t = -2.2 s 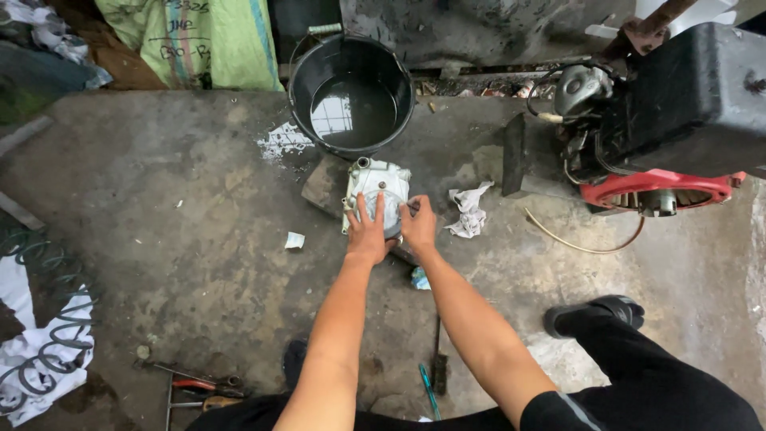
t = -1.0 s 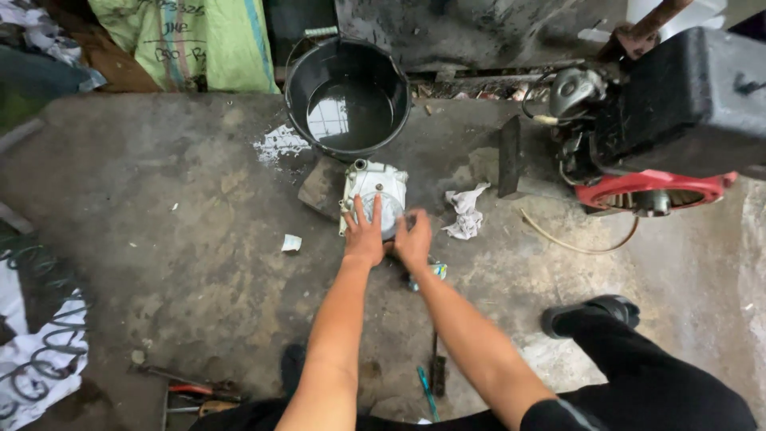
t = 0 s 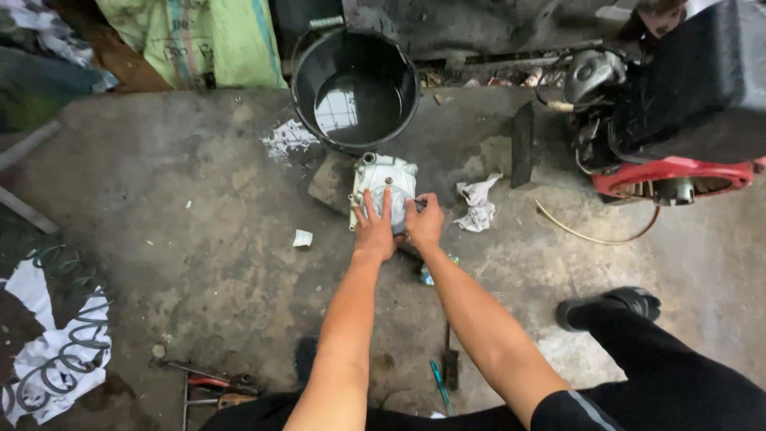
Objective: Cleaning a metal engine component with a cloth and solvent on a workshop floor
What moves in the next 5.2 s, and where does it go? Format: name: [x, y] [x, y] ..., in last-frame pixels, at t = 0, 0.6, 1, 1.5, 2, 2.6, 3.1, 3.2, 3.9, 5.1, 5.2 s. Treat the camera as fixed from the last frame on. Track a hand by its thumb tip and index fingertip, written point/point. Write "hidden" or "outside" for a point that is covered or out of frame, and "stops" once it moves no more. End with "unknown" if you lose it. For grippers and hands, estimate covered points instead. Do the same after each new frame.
small dark scrubbing pad: [420, 205] [420, 213] [421, 205] [420, 210] [419, 220] [419, 213] [421, 204] [420, 204] [421, 215] stops
right hand: [409, 198]/[419, 198] [411, 205]/[420, 203] [410, 198]/[419, 199] [410, 203]/[418, 203] [411, 213]/[418, 213] [411, 210]/[418, 207] [410, 199]/[417, 198] [410, 199]/[418, 198] [410, 212]/[418, 210] stops

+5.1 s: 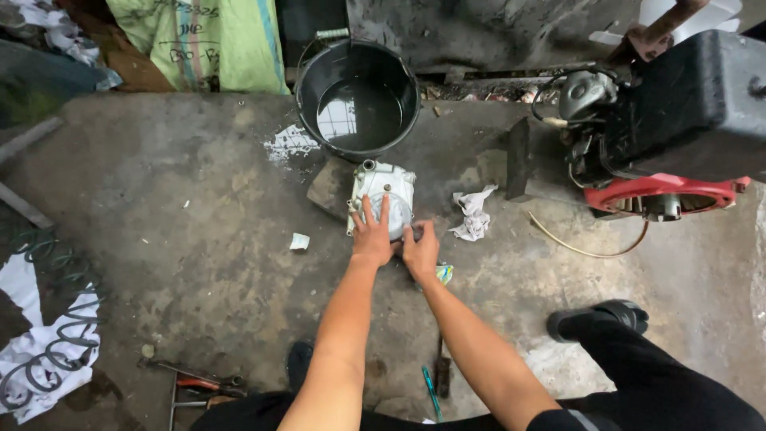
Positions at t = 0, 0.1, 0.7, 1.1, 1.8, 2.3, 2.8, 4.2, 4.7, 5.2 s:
silver metal engine cover: [382, 201] [382, 202] [381, 202] [382, 202] [382, 202] [382, 202] [382, 202] [396, 209] [396, 207] [396, 215]
small dark scrubbing pad: [416, 231] [417, 229] [418, 211] [418, 214] [417, 233] [416, 232] [417, 225] [436, 241] [424, 232] [421, 232]
right hand: [407, 225]/[414, 224] [407, 223]/[414, 223] [407, 205]/[415, 205] [407, 208]/[415, 208] [408, 226]/[415, 226] [408, 225]/[415, 225] [408, 219]/[416, 219] [426, 236]/[426, 234] [414, 234]/[413, 227] [408, 235]/[411, 228]

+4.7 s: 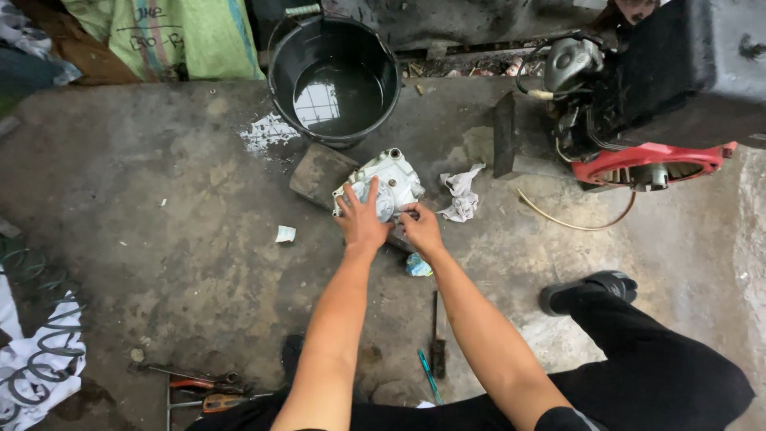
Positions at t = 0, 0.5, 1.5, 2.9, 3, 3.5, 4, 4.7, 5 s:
small dark scrubbing pad: [410, 214] [408, 215] [397, 202] [399, 215] [399, 206] [399, 193] [397, 189] [398, 214] [399, 200]
left hand: [395, 225]/[373, 180] [389, 233]/[374, 185] [385, 236]/[372, 184] [363, 207]/[362, 180] [360, 208]/[360, 184] [385, 233]/[359, 183] [381, 238]/[360, 184] [362, 207]/[358, 181] [372, 218]/[360, 182]
right hand: [401, 218]/[399, 211] [395, 219]/[397, 212] [385, 203]/[393, 200] [386, 213]/[392, 210] [385, 202]/[391, 201] [386, 190]/[391, 189] [383, 188]/[389, 186] [385, 210]/[392, 209] [386, 197]/[393, 197]

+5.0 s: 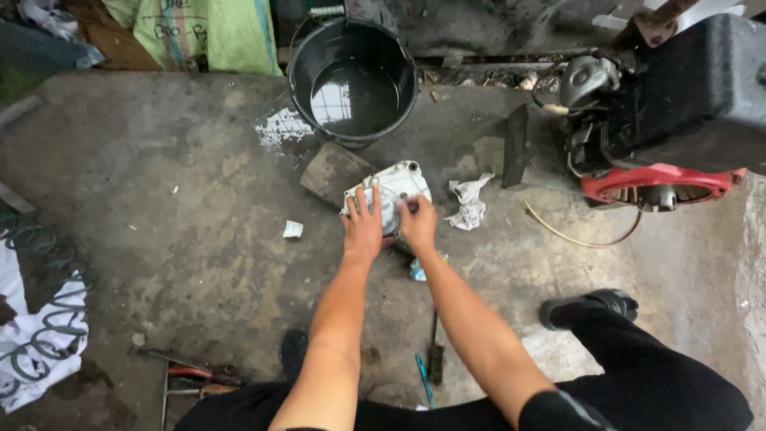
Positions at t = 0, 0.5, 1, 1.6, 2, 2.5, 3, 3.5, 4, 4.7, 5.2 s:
silver metal engine cover: [388, 201] [388, 199] [389, 200] [394, 198] [400, 203] [417, 213] [415, 221] [413, 217] stops
small dark scrubbing pad: [412, 206] [410, 216] [411, 224] [444, 224] [458, 227] [464, 234] [453, 236] [453, 258] [435, 236] [427, 221] [432, 238]
left hand: [384, 222]/[375, 186] [382, 217]/[376, 185] [378, 212]/[376, 186] [391, 240]/[380, 181] [398, 234]/[380, 180] [424, 201]/[411, 176] [401, 256]/[393, 200] [407, 259]/[396, 199] [434, 256]/[390, 212] [420, 260]/[392, 211] [424, 260]/[392, 211]
right hand: [399, 202]/[405, 203] [398, 212]/[405, 212] [399, 219]/[406, 220] [437, 224]/[439, 219] [457, 224]/[455, 228] [457, 226]/[459, 234] [441, 236]/[449, 231] [441, 263]/[447, 251] [433, 238]/[432, 226] [432, 225]/[426, 215] [434, 248]/[431, 232]

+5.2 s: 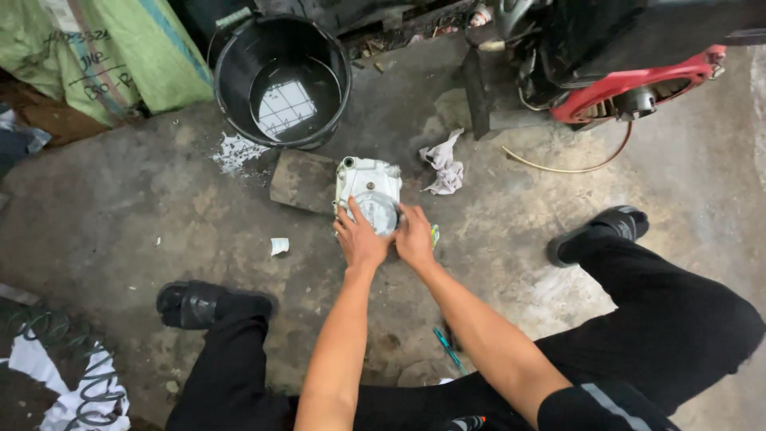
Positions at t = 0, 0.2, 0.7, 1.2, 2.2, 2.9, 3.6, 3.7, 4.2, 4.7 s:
small dark scrubbing pad: [400, 213] [390, 196] [389, 195] [396, 203] [400, 211] [394, 203] [389, 199] [385, 195] [393, 202] [397, 210]
right hand: [404, 222]/[396, 208] [397, 203]/[386, 193] [396, 205]/[384, 194] [401, 206]/[390, 198] [404, 213]/[398, 204] [399, 206]/[390, 197] [393, 204]/[385, 194] [391, 202]/[382, 191] [394, 207]/[390, 197] [389, 211]/[392, 200]

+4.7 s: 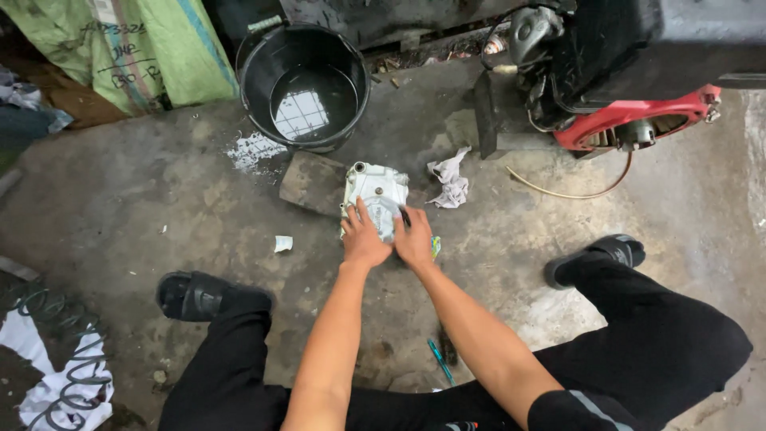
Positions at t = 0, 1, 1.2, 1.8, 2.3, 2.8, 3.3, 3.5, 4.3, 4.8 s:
silver metal engine cover: [376, 204] [374, 204] [372, 204] [375, 203] [373, 205] [367, 195] [362, 195] [362, 192] [331, 216] [337, 210]
small dark scrubbing pad: [405, 217] [405, 213] [395, 201] [412, 213] [412, 205] [410, 189] [407, 181] [406, 184] [384, 201] [380, 206]
left hand: [392, 247]/[357, 201] [389, 233]/[347, 209] [389, 231]/[342, 211] [383, 226]/[342, 208] [372, 222]/[332, 216] [382, 235]/[324, 206] [363, 215]/[314, 203] [363, 215]/[325, 199] [347, 210]/[294, 177] [357, 206]/[307, 170]
right hand: [397, 217]/[401, 206] [406, 211]/[406, 210] [394, 201]/[388, 194] [409, 209]/[408, 208] [412, 205]/[411, 203] [412, 188]/[409, 182] [405, 180]/[401, 174] [400, 178]/[398, 172] [385, 203]/[378, 198] [388, 213]/[372, 203]

